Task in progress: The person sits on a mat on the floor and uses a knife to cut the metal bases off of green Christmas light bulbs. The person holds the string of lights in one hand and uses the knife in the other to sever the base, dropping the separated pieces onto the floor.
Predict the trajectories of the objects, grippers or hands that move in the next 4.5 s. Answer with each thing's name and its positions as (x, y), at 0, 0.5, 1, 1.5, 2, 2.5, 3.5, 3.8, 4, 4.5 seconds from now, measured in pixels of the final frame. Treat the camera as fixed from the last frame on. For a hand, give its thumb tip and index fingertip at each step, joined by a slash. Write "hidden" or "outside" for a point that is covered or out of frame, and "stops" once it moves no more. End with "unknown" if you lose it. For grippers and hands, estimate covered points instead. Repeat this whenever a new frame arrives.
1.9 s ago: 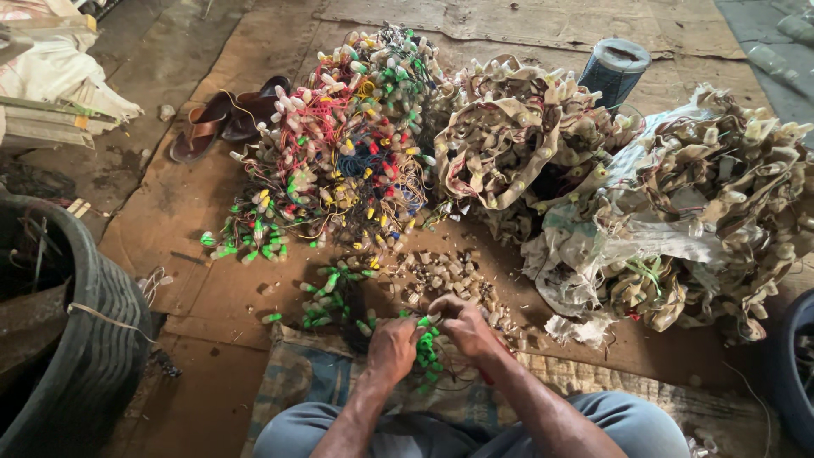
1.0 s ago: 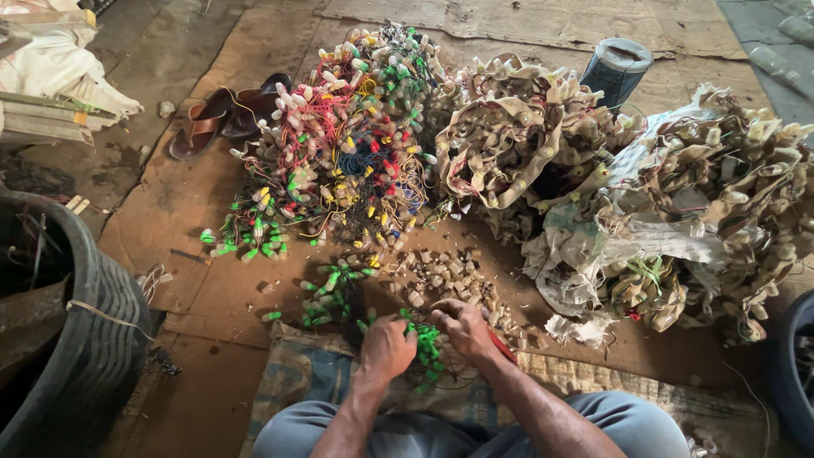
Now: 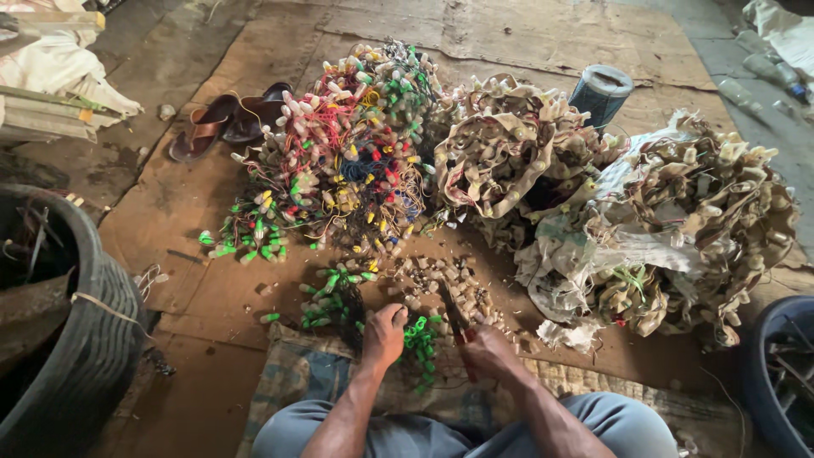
red-handled cutting tool: (459, 331) (455, 338) (443, 336) (438, 336) (451, 327) (461, 332) (488, 362) stops
left hand: (405, 310)/(402, 308) (401, 308)/(397, 304) (405, 311)/(404, 309) (402, 308)/(398, 303) (403, 310)/(401, 306) (372, 306)/(369, 297) (374, 306)/(362, 304) (418, 329)/(405, 304) (424, 333)/(418, 306) (414, 328)/(417, 321)
right hand: (461, 344)/(458, 347) (459, 361)/(463, 360) (448, 360)/(455, 359) (443, 356)/(448, 342) (442, 337)/(447, 348) (459, 348)/(464, 357) (425, 386)/(404, 356) (433, 328)/(430, 317) (428, 318)/(426, 316) (432, 323)/(427, 309)

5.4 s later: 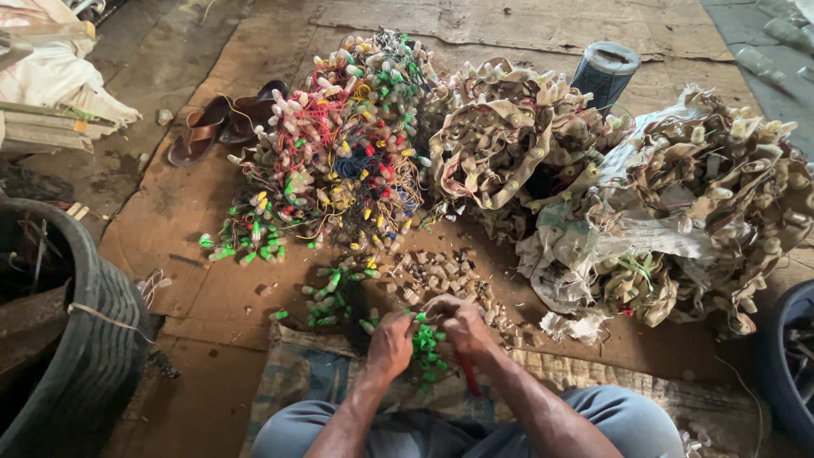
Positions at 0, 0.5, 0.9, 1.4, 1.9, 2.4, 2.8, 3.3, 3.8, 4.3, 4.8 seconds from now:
red-handled cutting tool: (467, 368) (467, 368) (467, 368) (467, 368) (467, 368) (467, 368) (467, 368) (444, 381) (430, 329) stops
left hand: (415, 325)/(414, 322) (410, 329)/(415, 313) (407, 327)/(407, 306) (419, 325)/(413, 307) (419, 329)/(418, 323) (417, 327)/(417, 323) (400, 309)/(400, 308) stops
right hand: (438, 319)/(428, 313) (425, 322)/(420, 311) (424, 326)/(420, 313) (427, 326)/(428, 321) (434, 326)/(430, 318) (429, 325)/(425, 314) (474, 365)/(474, 357) (452, 361)/(458, 368) (446, 327)/(446, 337) (461, 361)/(450, 348) (454, 352)/(449, 350)

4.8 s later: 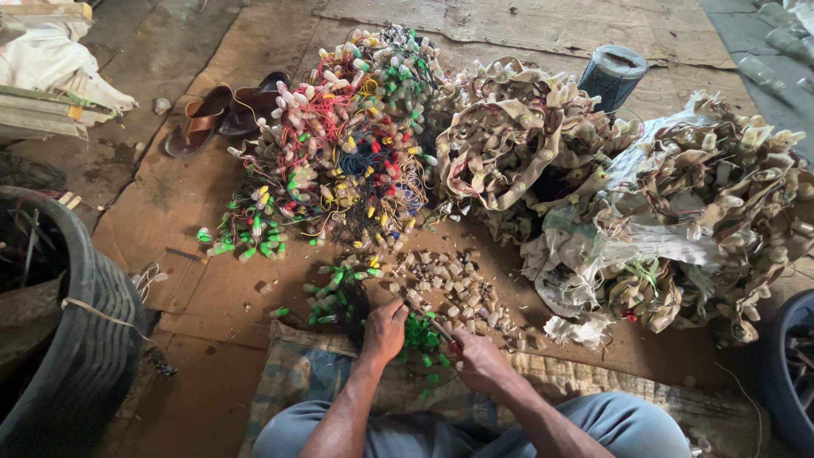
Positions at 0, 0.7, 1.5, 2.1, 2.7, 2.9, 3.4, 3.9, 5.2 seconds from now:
red-handled cutting tool: (443, 332) (455, 328) (492, 359) (506, 342) stops
bunch of green string lights: (420, 337) (421, 331) (418, 327) (373, 283) (400, 305) (422, 304) stops
left hand: (405, 307)/(404, 302) (402, 302)/(402, 302) (411, 351)/(409, 351) (357, 307)/(357, 301) (380, 317)/(377, 317) (379, 306)/(370, 298) (421, 315)/(418, 307) (421, 313)/(419, 307) (428, 320)/(430, 310)
right hand: (461, 353)/(456, 351) (445, 343)/(449, 346) (487, 341)/(488, 326) (428, 330)/(439, 296) (441, 298)/(436, 298) (459, 284)/(449, 296) (437, 309)/(434, 298) (443, 305)/(435, 303) (431, 310)/(432, 308)

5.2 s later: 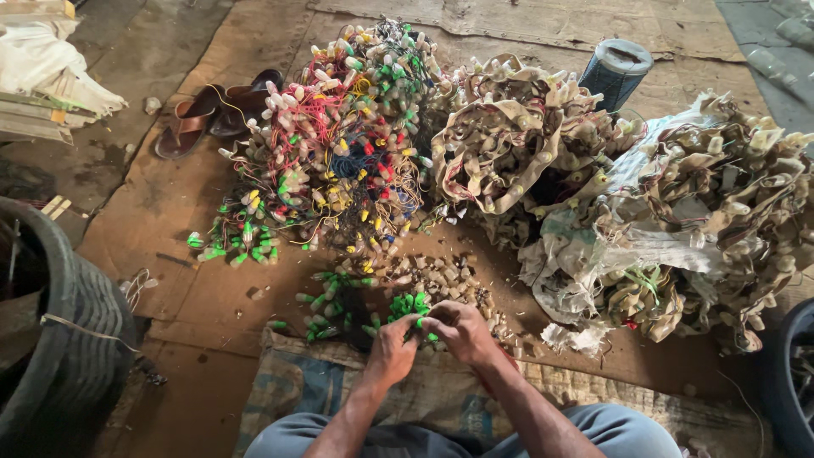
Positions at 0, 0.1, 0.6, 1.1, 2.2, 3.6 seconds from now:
red-handled cutting tool: (496, 364) (496, 364) (496, 364) (469, 338) (443, 355) (433, 346)
left hand: (424, 329)/(425, 318) (421, 332)/(423, 317) (415, 319)/(416, 317) (403, 313)/(411, 319) (407, 314)/(409, 307) (407, 319)/(397, 281)
right hand: (427, 319)/(428, 317) (436, 311)/(437, 315) (449, 302)/(447, 306) (473, 348)/(480, 352) (471, 381)/(469, 372) (453, 366)/(452, 365)

